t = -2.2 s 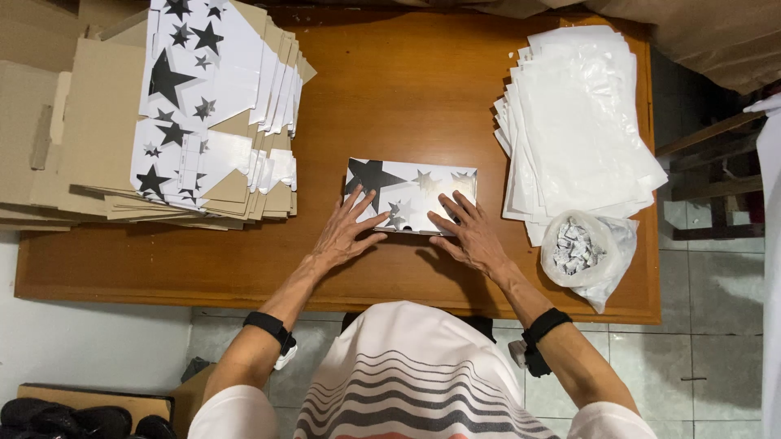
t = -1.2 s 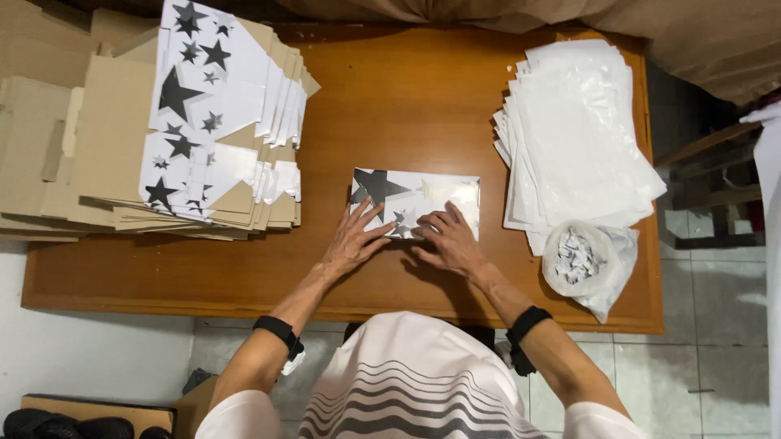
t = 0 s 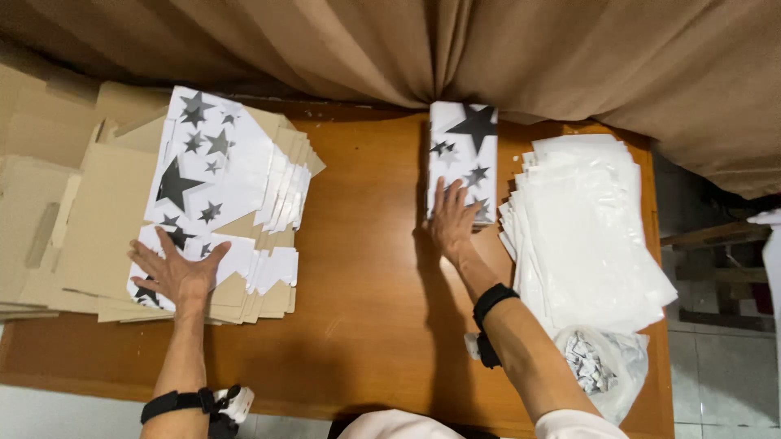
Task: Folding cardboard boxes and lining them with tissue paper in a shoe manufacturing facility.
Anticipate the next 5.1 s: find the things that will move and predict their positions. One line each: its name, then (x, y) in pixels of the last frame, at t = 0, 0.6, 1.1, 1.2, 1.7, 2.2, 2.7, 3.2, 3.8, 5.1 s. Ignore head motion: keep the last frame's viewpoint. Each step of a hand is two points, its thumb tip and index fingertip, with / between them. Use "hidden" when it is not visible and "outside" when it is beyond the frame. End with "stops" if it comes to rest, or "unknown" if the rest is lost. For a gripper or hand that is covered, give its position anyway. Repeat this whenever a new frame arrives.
white star-patterned shoe box: (464, 161) (475, 157) (486, 184) stops
white star-patterned shoe box: (185, 202) (213, 210) (335, 244) (356, 258) (437, 357) (423, 352) (435, 361) (430, 363) (441, 356) (440, 356)
left hand: (231, 248)/(156, 227) (199, 232)/(189, 234) (245, 230)/(233, 191) (258, 236)/(257, 196) (354, 273)/(355, 277) (348, 302)/(351, 290) (384, 355)/(383, 317) (389, 353)/(386, 319) (397, 343)/(393, 301) (401, 343)/(385, 304)
right hand: (425, 225)/(444, 179) (431, 218)/(442, 192) (404, 285)/(394, 242) (426, 288)/(414, 264) (441, 373)/(436, 347) (416, 362)/(426, 333) (412, 357)/(425, 314) (421, 371)/(428, 333) (502, 359)/(529, 329) (474, 349)/(508, 317)

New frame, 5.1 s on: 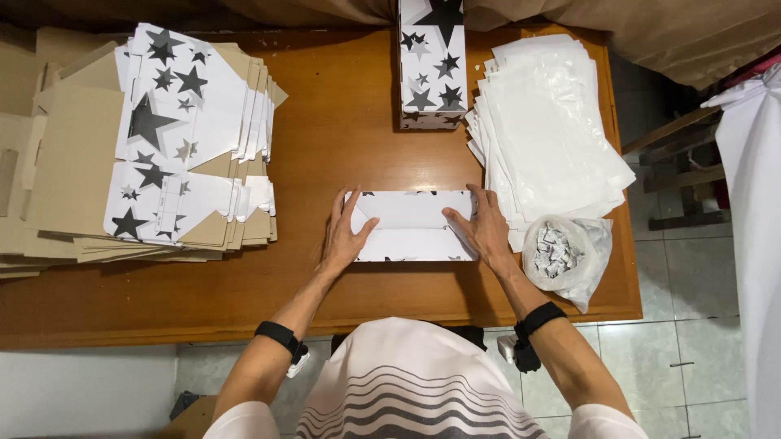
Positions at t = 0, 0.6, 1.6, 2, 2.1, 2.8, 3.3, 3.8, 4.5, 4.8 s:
white star-patterned shoe box: (414, 226) (400, 216) (384, 189) (383, 188) (381, 185) (397, 177) (395, 169) stops
white tissue paper sheet: (555, 128) (555, 128) (555, 128) (555, 128) (555, 128) (559, 137) (398, 165) (397, 188) (393, 208) (399, 203)
left hand: (378, 222)/(358, 189) (323, 193)/(334, 206) (322, 214)/(318, 204) (323, 215)/(316, 207) (323, 214)/(318, 207) (336, 200)/(325, 177) (360, 186)/(349, 159) (374, 201)/(380, 181) (394, 226)/(374, 228) (401, 187)/(392, 180)
right hand: (442, 212)/(471, 184) (474, 190)/(468, 211) (453, 205)/(457, 198) (473, 200)/(470, 198) (492, 194)/(494, 189) (525, 163)/(527, 164) (389, 217)/(393, 217) (392, 211)/(397, 189) (429, 208)/(440, 211) (524, 224)/(530, 233)

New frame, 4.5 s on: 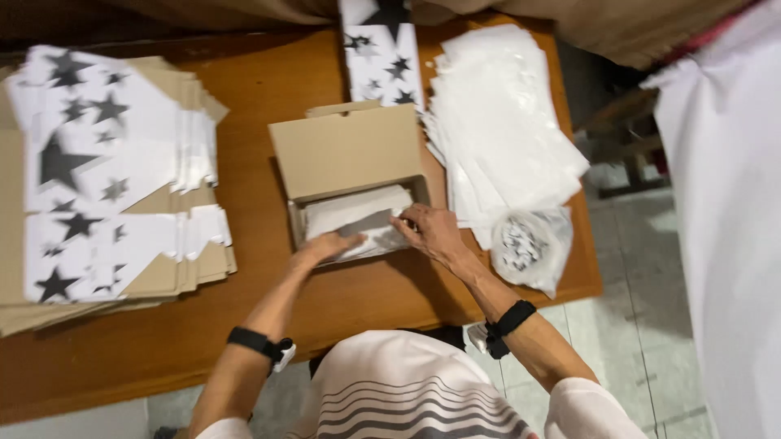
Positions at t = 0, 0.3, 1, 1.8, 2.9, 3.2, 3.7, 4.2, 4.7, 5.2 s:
white star-patterned shoe box: (354, 189) (354, 189) (363, 190) (364, 193) (362, 190) (362, 189) (363, 190) (363, 193) (371, 222) (371, 223)
left hand: (362, 239)/(342, 241) (364, 204)/(354, 195) (347, 209)/(348, 197) (319, 245)/(315, 233) (321, 256)/(308, 232) (319, 256)/(299, 224) (319, 257)/(296, 224) (320, 261)/(297, 225) (316, 268)/(317, 238) (353, 269)/(352, 247)
right hand: (395, 223)/(407, 224) (491, 226)/(497, 233) (453, 216)/(452, 204) (399, 237)/(404, 225) (424, 241)/(423, 224) (429, 222)/(438, 189) (433, 235)/(430, 177) (432, 198)/(431, 151) (439, 207)/(428, 203) (404, 259)/(396, 238)

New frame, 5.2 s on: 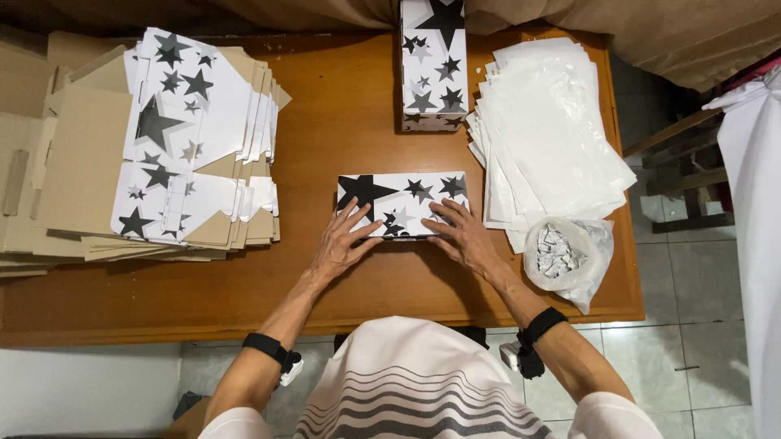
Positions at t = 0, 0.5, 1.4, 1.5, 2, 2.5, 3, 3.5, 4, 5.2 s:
white star-patterned shoe box: (403, 205) (401, 207) (401, 208) (400, 209) (378, 209) (396, 97) (433, 31) (422, 32) (428, 39) (428, 39)
white star-patterned shoe box: (161, 141) (161, 141) (161, 141) (161, 141) (161, 141) (161, 141) (161, 141) (161, 141) (148, 153) (316, 181)
left hand: (380, 247)/(382, 226) (377, 251)/(384, 231) (380, 250)/(387, 233) (379, 249)/(387, 233) (344, 223)/(320, 200) (384, 168)/(364, 141) (409, 125)/(394, 93) (221, 154)/(175, 133) (180, 183)/(116, 162) (228, 173)/(230, 157)
right hand: (430, 244)/(424, 223) (427, 250)/(419, 228) (405, 244)/(410, 231) (412, 225)/(417, 208) (420, 229)/(427, 211) (435, 152)/(436, 144) (461, 74)/(461, 88) (459, 91)/(480, 91) (458, 130)/(477, 119) (370, 234)/(354, 209)

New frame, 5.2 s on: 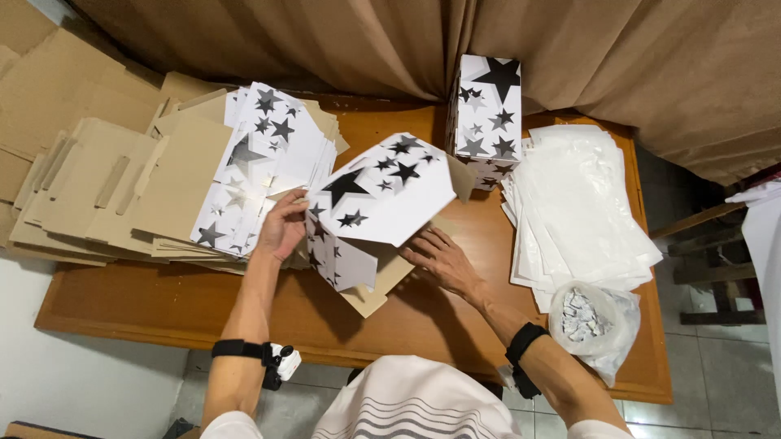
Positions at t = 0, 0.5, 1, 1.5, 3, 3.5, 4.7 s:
white star-patterned shoe box: (378, 219) (419, 257) (422, 261) (429, 268) (438, 272) (434, 268) (430, 273)
left hand: (303, 203)/(305, 190) (356, 222)/(360, 220) (354, 233)/(348, 210) (388, 248)/(374, 224) (394, 263)/(394, 246) (397, 267)/(393, 227) (393, 266)/(388, 245)
right hand: (413, 275)/(402, 249) (439, 283)/(443, 274) (423, 276)/(428, 264) (421, 278)/(426, 260) (473, 287)/(475, 267) (479, 285)/(476, 271) (474, 256)/(487, 238)

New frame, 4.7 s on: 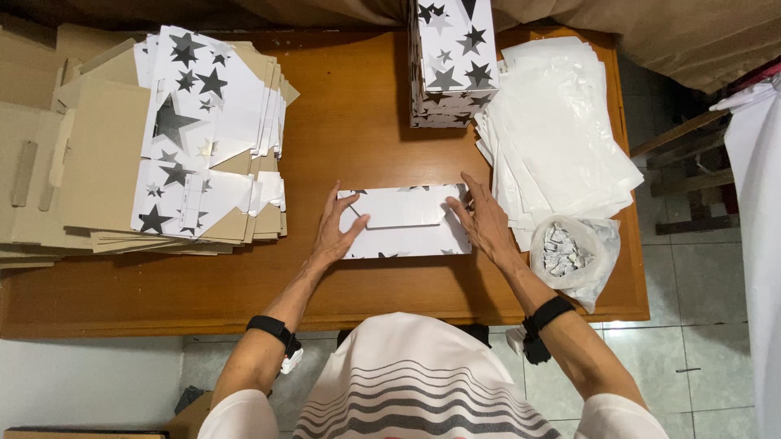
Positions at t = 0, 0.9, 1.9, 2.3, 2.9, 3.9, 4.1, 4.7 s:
white star-patterned shoe box: (405, 222) (402, 221) (391, 209) (380, 201) (399, 180) (395, 180) (396, 179) (401, 172)
white tissue paper sheet: (564, 128) (564, 128) (564, 128) (564, 128) (564, 128) (561, 132) (552, 120) (430, 198)
left hand: (366, 219)/(358, 196) (331, 195)/(332, 197) (314, 206)/(314, 215) (318, 223)/(316, 212) (338, 202)/(329, 189) (341, 198)/(332, 179) (342, 199)/(334, 179) (360, 202)/(343, 175)
right hand: (451, 198)/(464, 176) (461, 187)/(472, 196) (456, 195)/(455, 193) (451, 214)/(444, 186) (503, 187)/(505, 182) (541, 162)/(547, 162) (524, 163)/(538, 150) (390, 217)/(397, 190)

